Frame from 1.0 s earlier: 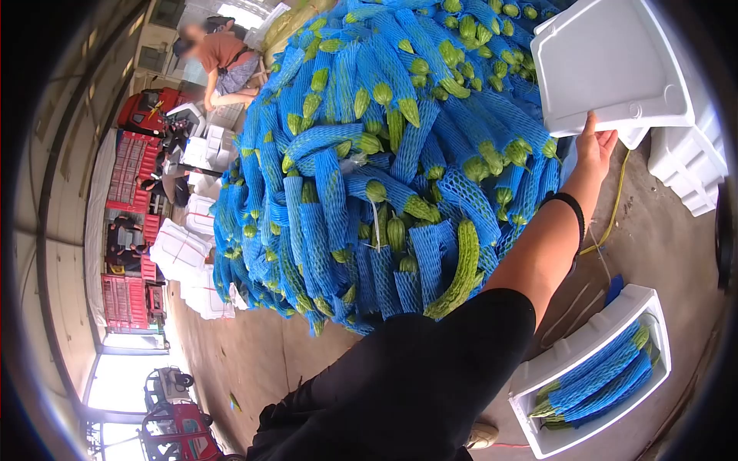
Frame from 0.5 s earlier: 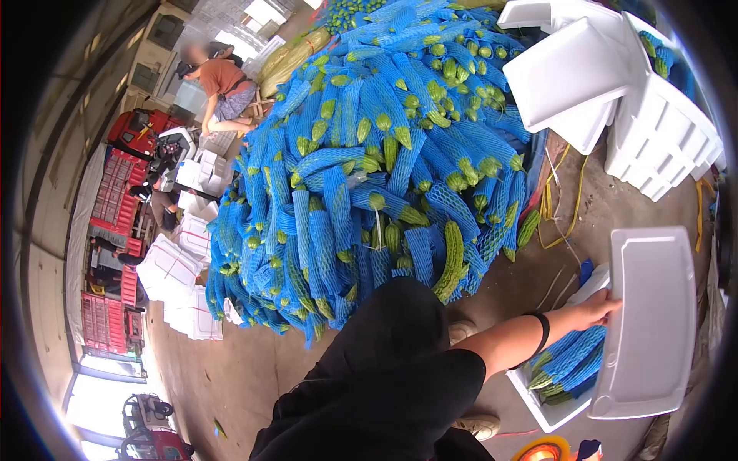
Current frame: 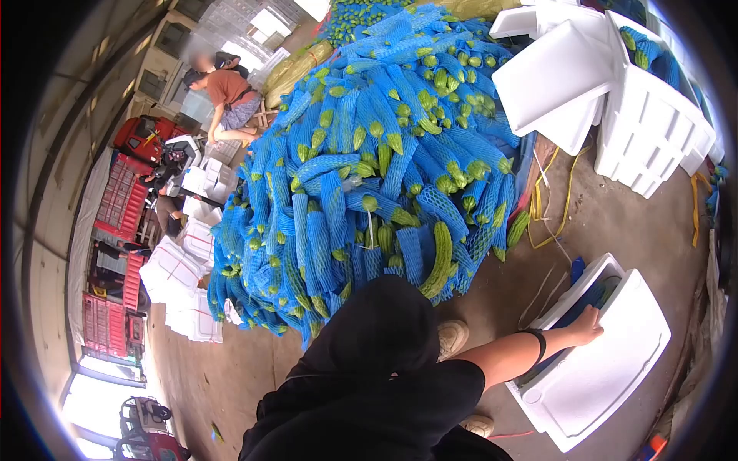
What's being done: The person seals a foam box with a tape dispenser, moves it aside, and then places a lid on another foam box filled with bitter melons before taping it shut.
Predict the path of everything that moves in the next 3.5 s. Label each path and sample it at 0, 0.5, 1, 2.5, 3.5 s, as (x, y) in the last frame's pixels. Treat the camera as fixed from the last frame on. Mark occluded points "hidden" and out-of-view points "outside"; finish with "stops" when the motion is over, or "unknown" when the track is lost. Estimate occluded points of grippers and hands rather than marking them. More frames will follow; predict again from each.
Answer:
white foam box lid: (600, 263) (600, 351) (598, 327) (544, 371) (550, 381)
orange tape dispenser with yellow tape roll: hidden hidden (618, 387) (544, 443) outside

